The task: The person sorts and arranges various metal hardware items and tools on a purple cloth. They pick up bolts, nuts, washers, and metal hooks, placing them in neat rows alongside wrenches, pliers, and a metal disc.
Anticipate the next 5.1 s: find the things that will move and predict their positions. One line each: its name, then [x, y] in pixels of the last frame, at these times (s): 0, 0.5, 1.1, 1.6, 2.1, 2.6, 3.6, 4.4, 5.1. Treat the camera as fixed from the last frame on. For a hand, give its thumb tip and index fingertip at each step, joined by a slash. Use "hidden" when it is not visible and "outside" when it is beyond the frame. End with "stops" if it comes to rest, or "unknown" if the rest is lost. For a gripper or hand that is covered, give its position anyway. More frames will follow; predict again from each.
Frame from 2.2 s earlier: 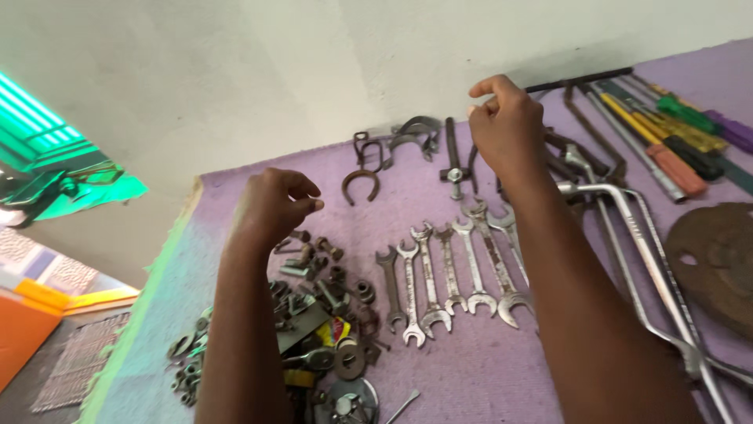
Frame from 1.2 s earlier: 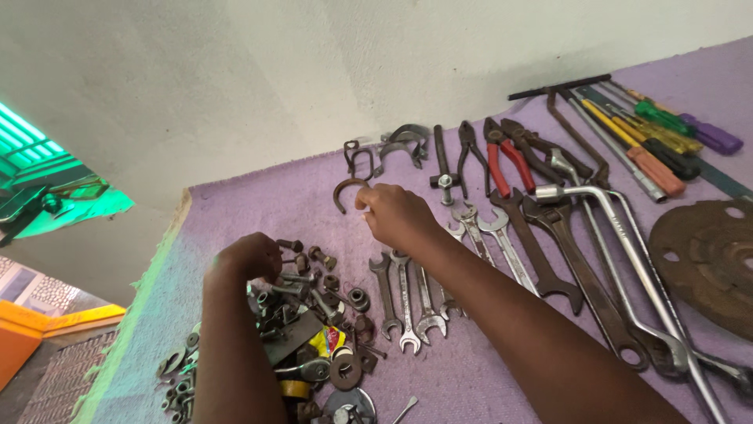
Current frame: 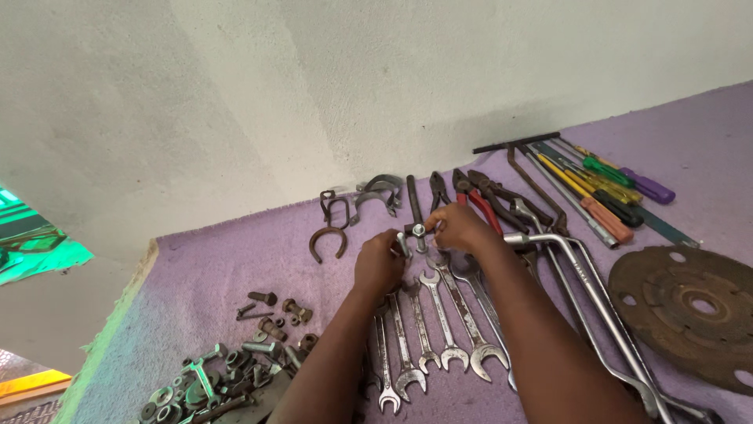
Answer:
silver bolt with nut: [419, 237] [410, 234] [401, 234] [403, 238] [402, 240] [383, 220] [370, 225] stops
short silver bolt: [402, 244] [400, 239] [366, 225] [360, 229] stops
left hand: [401, 255]/[403, 244] [408, 251]/[399, 247] [370, 238]/[363, 238] [364, 244]/[355, 240] [407, 258]/[395, 250] [387, 235]/[382, 231] [366, 249]/[348, 245] [358, 244]/[355, 238] [357, 243]/[355, 239]
right hand: [435, 245]/[428, 229] [416, 243]/[416, 236] [403, 249]/[409, 240] [412, 253]/[411, 243] [416, 241]/[416, 234] [412, 240]/[413, 235] [399, 246]/[393, 236] [375, 266]/[375, 239] [372, 266]/[372, 239]

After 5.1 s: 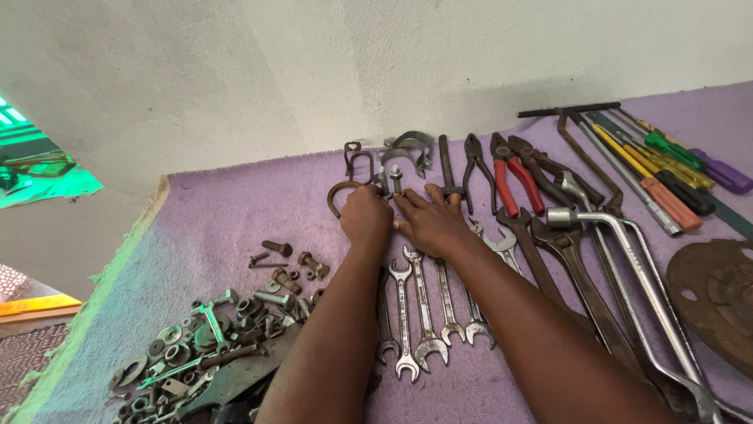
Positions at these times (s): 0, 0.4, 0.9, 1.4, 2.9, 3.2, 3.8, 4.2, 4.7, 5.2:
silver hex bolt: [273, 298] [273, 298] [273, 298] [273, 298] [366, 241] [370, 240] [436, 180] [409, 169] [404, 176] [403, 177]
left hand: [381, 198]/[380, 193] [383, 198]/[381, 193] [377, 184]/[376, 179] [283, 241]/[284, 237] [356, 236]/[363, 223] [362, 252]/[365, 245] [363, 246]/[369, 238] [367, 201]/[363, 184] [381, 211]/[379, 194] [381, 212]/[380, 195]
right hand: [396, 224]/[398, 195] [398, 225]/[398, 194] [405, 209]/[403, 202] [406, 206]/[404, 202] [384, 237]/[376, 222] [380, 260]/[379, 246] [431, 193]/[442, 187] [408, 183]/[419, 179] [406, 190]/[412, 187] [407, 192]/[413, 186]

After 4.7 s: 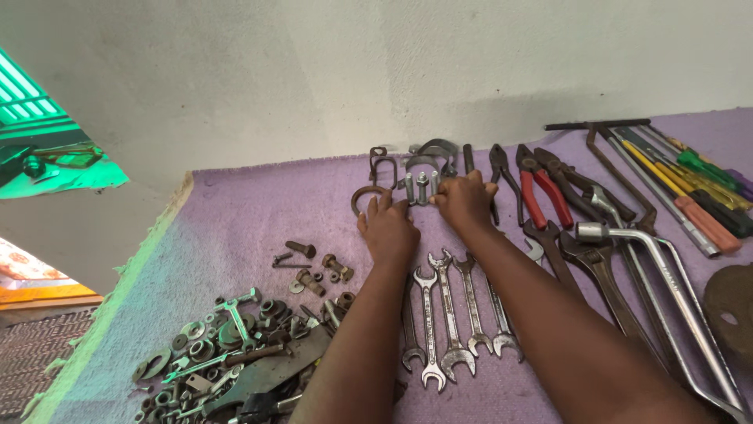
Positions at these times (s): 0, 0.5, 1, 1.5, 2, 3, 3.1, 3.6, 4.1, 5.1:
dark rusty bolt: [300, 249] [300, 249] [300, 249] [300, 249] [323, 237] [376, 212] [394, 214] [420, 222] [452, 177] [449, 189]
left hand: [407, 220]/[406, 203] [408, 221]/[407, 204] [406, 221]/[406, 205] [407, 224]/[405, 211] [326, 225]/[309, 222] [383, 221]/[381, 210] [403, 220]/[401, 213] [425, 233]/[408, 229] [421, 242]/[412, 230] [423, 242]/[414, 232]
right hand: [432, 201]/[439, 198] [433, 202]/[440, 197] [437, 203]/[438, 199] [447, 189]/[444, 187] [457, 185]/[455, 181] [435, 200]/[434, 196] [427, 212]/[424, 205] [424, 237]/[417, 225] [449, 188]/[457, 184] [445, 199]/[451, 195]

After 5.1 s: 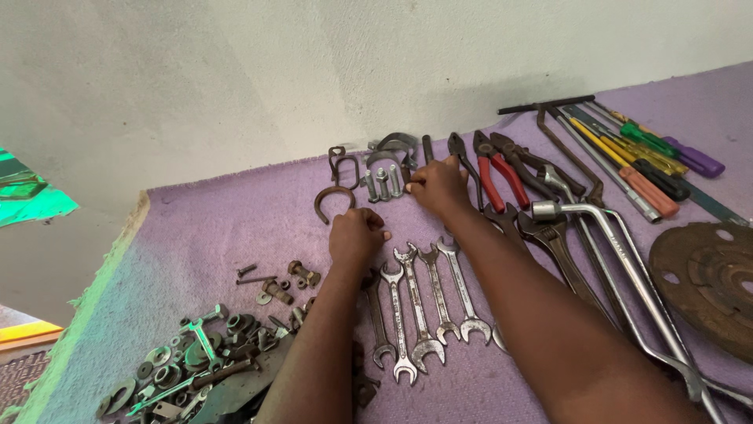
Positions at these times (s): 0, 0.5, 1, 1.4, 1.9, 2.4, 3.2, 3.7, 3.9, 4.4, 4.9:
brass bolt with nut: [305, 273] [305, 273] [305, 273] [305, 273] [305, 273] [305, 273] [305, 273] [335, 226] [361, 215] [433, 179] [411, 186]
small dark metal hammer: [428, 151] [428, 151] [428, 151] [425, 162] [423, 164] [417, 184] stops
left hand: [390, 234]/[380, 225] [389, 234]/[379, 225] [388, 235]/[379, 223] [388, 234]/[379, 223] [387, 235]/[379, 225] [384, 232]/[377, 222] [291, 274]/[309, 248] [329, 240]/[329, 229] [350, 236]/[346, 221] [374, 270]/[377, 246] [376, 262]/[377, 250]
right hand: [409, 189]/[414, 184] [421, 174]/[422, 172] [418, 198]/[421, 188] [427, 202]/[426, 189] [428, 201]/[426, 186] [415, 140]/[418, 141] [437, 142]/[439, 136] [360, 229]/[343, 203] [356, 228]/[351, 210] [424, 183]/[434, 165] [409, 192]/[414, 174]

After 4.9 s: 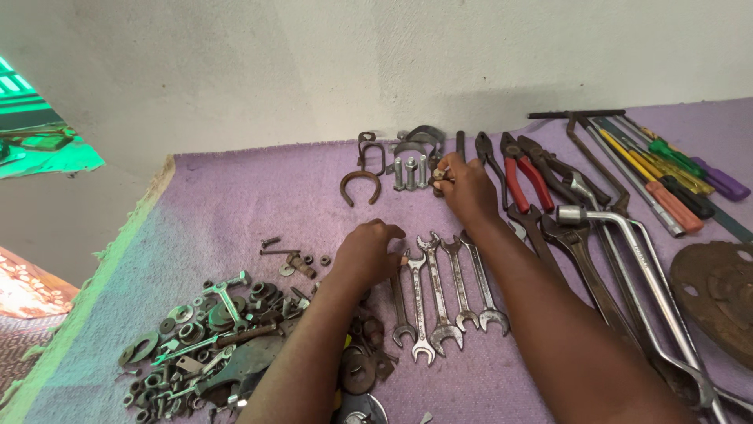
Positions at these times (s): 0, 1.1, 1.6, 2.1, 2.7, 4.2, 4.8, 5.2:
brown hex bolt: [302, 266] hidden [376, 221] [438, 183] [429, 187] stops
left hand: [400, 249]/[402, 238] [291, 262]/[300, 249] [366, 234]/[363, 221] [397, 240]/[387, 210] [398, 247]/[395, 220] [393, 249]/[391, 228] stops
right hand: [437, 184]/[444, 168] [441, 179]/[442, 173] [417, 214]/[411, 198] [429, 181]/[427, 170] [430, 179]/[429, 175] [449, 188]/[438, 161] [440, 195]/[433, 169] [429, 192]/[425, 171]

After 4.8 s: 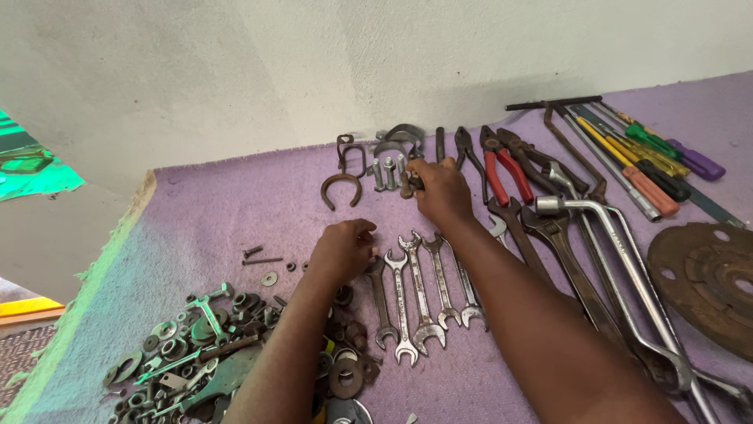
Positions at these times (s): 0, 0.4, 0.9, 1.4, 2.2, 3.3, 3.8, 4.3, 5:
long silver hex bolt: [314, 304] [314, 304] [314, 304] [314, 304] [314, 304] [313, 308] [350, 278] [351, 232] [370, 182]
left hand: [374, 251]/[372, 229] [370, 252]/[371, 228] [373, 250]/[371, 229] [372, 252]/[371, 229] [279, 222]/[273, 202] [298, 301]/[301, 284] [340, 251]/[338, 253] [345, 233]/[349, 210] [368, 189]/[370, 182]
right hand: [419, 193]/[409, 167] [407, 190]/[401, 169] [405, 188]/[400, 173] [405, 186]/[399, 172] [408, 183]/[399, 169] [411, 178]/[405, 167] [395, 185]/[392, 177] [372, 224]/[364, 214] [427, 161]/[427, 157]

